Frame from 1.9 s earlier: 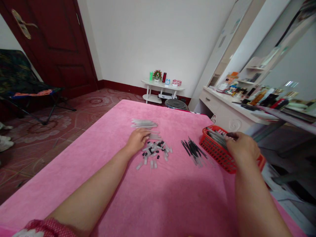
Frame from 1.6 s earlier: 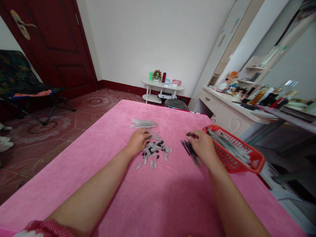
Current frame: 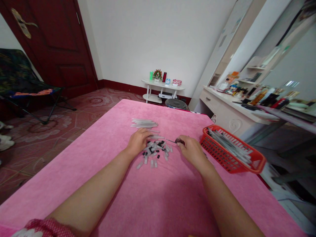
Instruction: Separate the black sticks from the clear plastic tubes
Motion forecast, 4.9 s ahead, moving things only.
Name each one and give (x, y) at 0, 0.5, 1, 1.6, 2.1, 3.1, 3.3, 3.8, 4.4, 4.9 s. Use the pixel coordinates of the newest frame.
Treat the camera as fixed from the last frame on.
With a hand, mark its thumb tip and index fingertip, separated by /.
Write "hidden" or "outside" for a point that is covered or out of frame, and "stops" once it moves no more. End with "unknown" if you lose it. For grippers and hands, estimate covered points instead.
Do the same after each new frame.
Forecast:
clear plastic pen tube: (155, 137) (154, 138) (155, 139) (148, 130) (155, 139) (159, 142) stops
black pen refill stick: (173, 142) (172, 143) (163, 139) (150, 129) hidden hidden hidden hidden hidden hidden
small black pen tip: (159, 157) (159, 157) (159, 157) (158, 156) (166, 145) stops
left hand: (148, 138)/(153, 137) (150, 139)/(155, 138) (153, 140)/(159, 138) (148, 133)/(151, 131) (153, 140)/(158, 138) (154, 143)/(160, 141) stops
right hand: (179, 143)/(175, 143) (180, 144)/(175, 144) (172, 139)/(171, 135) (161, 159)/(155, 157) (167, 148)/(163, 147) (170, 146)/(167, 144) stops

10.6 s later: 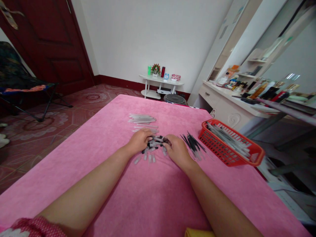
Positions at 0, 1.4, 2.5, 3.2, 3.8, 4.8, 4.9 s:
right hand: (165, 144)/(163, 142) (167, 143)/(165, 141) (169, 141)/(166, 140) (168, 141)/(166, 141) (167, 139)/(166, 142) (169, 133)/(167, 140) (167, 133)/(165, 140)

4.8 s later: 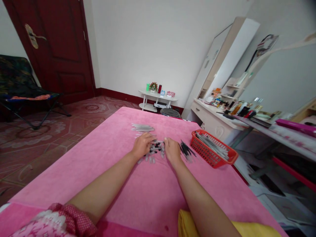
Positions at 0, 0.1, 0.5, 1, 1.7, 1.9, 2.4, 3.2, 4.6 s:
clear plastic pen tube: (157, 140) (156, 141) (155, 143) (157, 144) (155, 143) (155, 143) (156, 144) (139, 132) (151, 139)
left hand: (152, 142)/(157, 140) (152, 143)/(157, 141) (151, 145)/(156, 142) (152, 145)/(156, 143) (152, 145)/(157, 143) (152, 145)/(156, 143) (152, 145)/(156, 144) (145, 133)/(139, 131) (157, 141)/(151, 137)
right hand: (166, 139)/(164, 145) (165, 139)/(163, 145) (164, 143)/(163, 147) (166, 144)/(165, 148) (163, 144)/(163, 148) (164, 143)/(163, 150) (163, 144)/(163, 152) (159, 151)/(160, 152) (161, 148)/(161, 146)

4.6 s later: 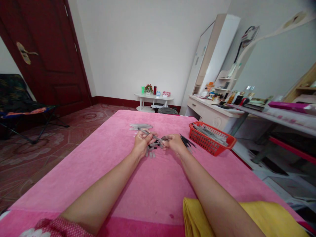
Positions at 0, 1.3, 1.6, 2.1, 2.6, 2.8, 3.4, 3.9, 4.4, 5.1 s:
clear plastic pen tube: (149, 134) (153, 136) (153, 136) (151, 136) (163, 127) (193, 119) hidden hidden hidden hidden
clear plastic pen tube: hidden hidden hidden hidden hidden hidden (147, 133) (144, 132) (144, 132) (137, 131)
left hand: (155, 134)/(149, 132) (156, 136)/(150, 133) (155, 136)/(150, 133) (156, 135)/(151, 134) (155, 134)/(154, 132) (144, 131)/(144, 131) (139, 131)/(139, 130) (142, 131)/(142, 132) (144, 133)/(144, 133) (142, 129)/(141, 131)
right hand: (160, 142)/(160, 140) (160, 142)/(163, 145) (162, 141)/(165, 142) (161, 142)/(161, 138) (171, 134)/(168, 133) (197, 124)/(195, 122) (158, 134)/(155, 134) (152, 135)/(150, 134) (152, 136)/(151, 133) (165, 132)/(166, 131)

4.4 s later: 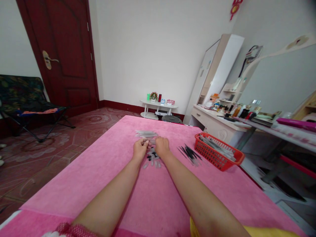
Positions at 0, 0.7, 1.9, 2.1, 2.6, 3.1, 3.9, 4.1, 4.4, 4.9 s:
clear plastic pen tube: (150, 140) (144, 139) (148, 139) (148, 139) (141, 137) (140, 136) (146, 139) (147, 139) (148, 140) (150, 140)
black pen refill stick: hidden hidden (157, 142) (157, 142) (150, 132) (142, 133) (152, 137) (153, 138) hidden hidden
small black pen tip: hidden hidden hidden hidden hidden (148, 153) (159, 136) stops
left hand: (150, 141)/(150, 141) (149, 137)/(147, 138) (144, 134)/(144, 136) (146, 135)/(146, 137) (142, 137)/(142, 135) (138, 136)/(138, 132) (146, 137)/(146, 137) (148, 138)/(147, 138) (150, 138)/(149, 138) (151, 139)/(149, 138)
right hand: (157, 144)/(156, 141) (171, 142)/(171, 140) (164, 147)/(162, 146) (163, 146)/(161, 145) (166, 128)/(166, 125) (148, 155)/(148, 154) (158, 138)/(157, 137) (159, 138)/(159, 136) (158, 139)/(157, 137) (159, 136)/(159, 142)

